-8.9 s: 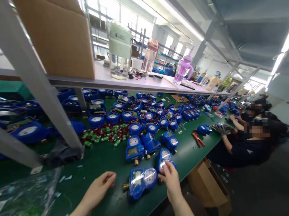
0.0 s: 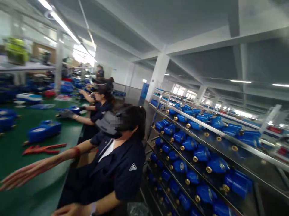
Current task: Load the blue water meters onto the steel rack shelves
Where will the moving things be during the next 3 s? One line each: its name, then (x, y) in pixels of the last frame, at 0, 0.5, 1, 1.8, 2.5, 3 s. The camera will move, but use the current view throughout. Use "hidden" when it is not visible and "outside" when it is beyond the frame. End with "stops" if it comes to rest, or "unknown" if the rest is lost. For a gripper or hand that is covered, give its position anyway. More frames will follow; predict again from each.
blue water meter with brass fittings: hidden hidden (239, 112) (217, 121) (210, 123) (209, 123)

